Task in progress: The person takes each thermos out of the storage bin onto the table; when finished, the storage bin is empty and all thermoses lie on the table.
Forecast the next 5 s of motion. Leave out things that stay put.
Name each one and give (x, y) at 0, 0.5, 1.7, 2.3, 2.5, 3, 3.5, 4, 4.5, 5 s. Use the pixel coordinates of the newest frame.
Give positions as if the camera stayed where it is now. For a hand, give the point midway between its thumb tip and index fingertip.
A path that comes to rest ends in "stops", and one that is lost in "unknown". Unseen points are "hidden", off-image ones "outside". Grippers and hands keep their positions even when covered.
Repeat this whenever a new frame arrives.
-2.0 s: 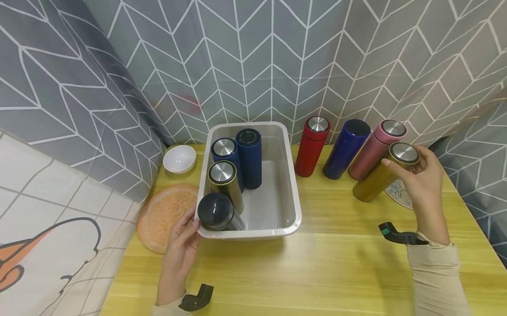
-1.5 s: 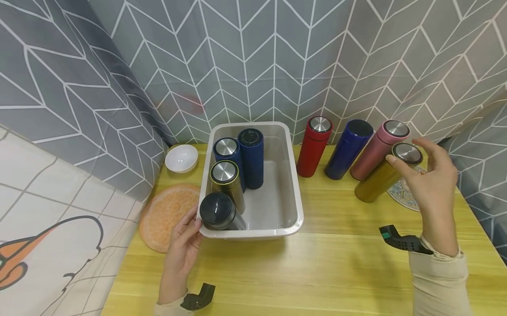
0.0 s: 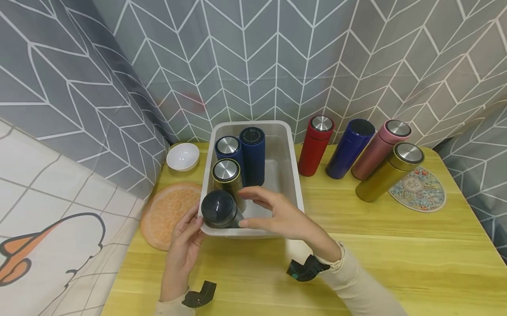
black thermos: (225, 214) (225, 214) (225, 212) (236, 205) (239, 204) (258, 196) (295, 180) (341, 176) (358, 171) (348, 174)
right hand: (238, 209) (220, 211) (214, 213) (224, 207) (227, 205) (248, 194) (295, 172) (347, 157) (359, 151) (351, 152)

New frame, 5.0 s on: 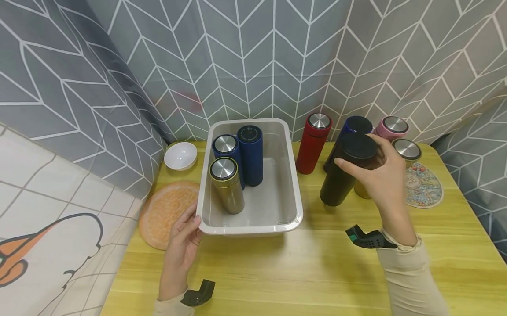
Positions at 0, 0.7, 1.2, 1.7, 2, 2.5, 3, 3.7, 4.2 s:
right hand: (349, 150) (351, 152) (357, 150) (358, 152) (361, 150) (368, 142) (341, 137) (281, 150) (249, 160)

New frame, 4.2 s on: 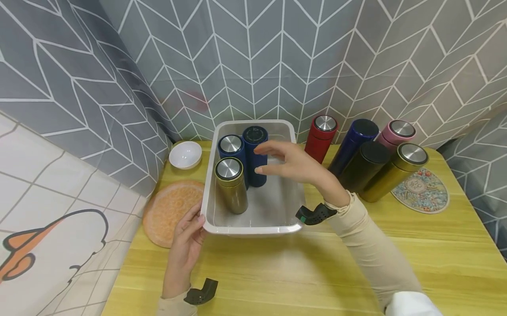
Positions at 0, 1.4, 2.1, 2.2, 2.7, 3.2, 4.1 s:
gold thermos with silver lid: (232, 186) (231, 187) (233, 188) (233, 188) (237, 189) (242, 191) (250, 191)
right hand: (255, 161) (229, 172) (229, 175) (228, 175) (230, 179) (235, 180) (243, 182)

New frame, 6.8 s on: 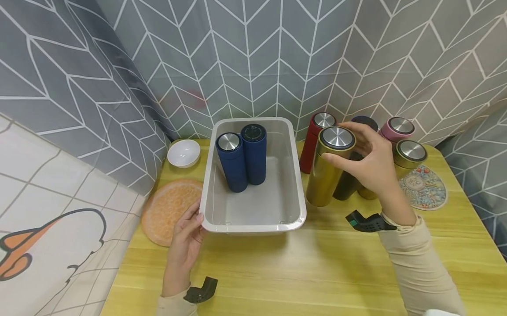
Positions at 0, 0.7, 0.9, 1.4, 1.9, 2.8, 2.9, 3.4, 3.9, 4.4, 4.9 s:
gold thermos with silver lid: (327, 169) (317, 173) stops
right hand: (332, 141) (318, 150) (317, 150) (315, 151) (318, 151) (319, 146) (317, 144) (295, 138) (272, 134) (262, 130) (259, 136)

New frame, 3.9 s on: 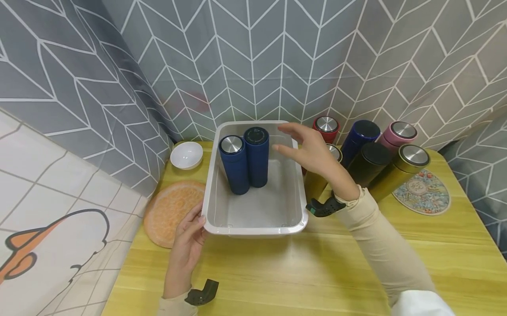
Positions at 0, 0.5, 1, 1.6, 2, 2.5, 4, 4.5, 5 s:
navy thermos with black end: (257, 157) (257, 157) (257, 157) (257, 157) (257, 157) (259, 157) (269, 148) (278, 147) (301, 151)
right hand: (275, 137) (265, 133) (262, 139) (252, 139) (251, 139) (255, 140) (268, 128) (281, 127) (311, 129)

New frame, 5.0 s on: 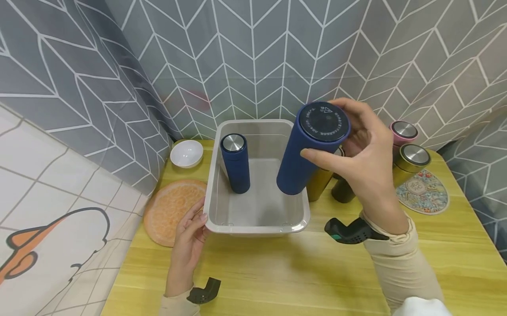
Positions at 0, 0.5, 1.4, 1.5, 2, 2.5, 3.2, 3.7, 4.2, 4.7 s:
navy thermos with black end: (307, 151) (338, 163) (368, 187) (371, 190) (377, 198) (386, 201) (377, 204) (377, 202) (382, 200) (382, 200)
right hand: (316, 129) (355, 138) (391, 164) (394, 166) (396, 178) (405, 184) (396, 189) (395, 188) (381, 168) (307, 161)

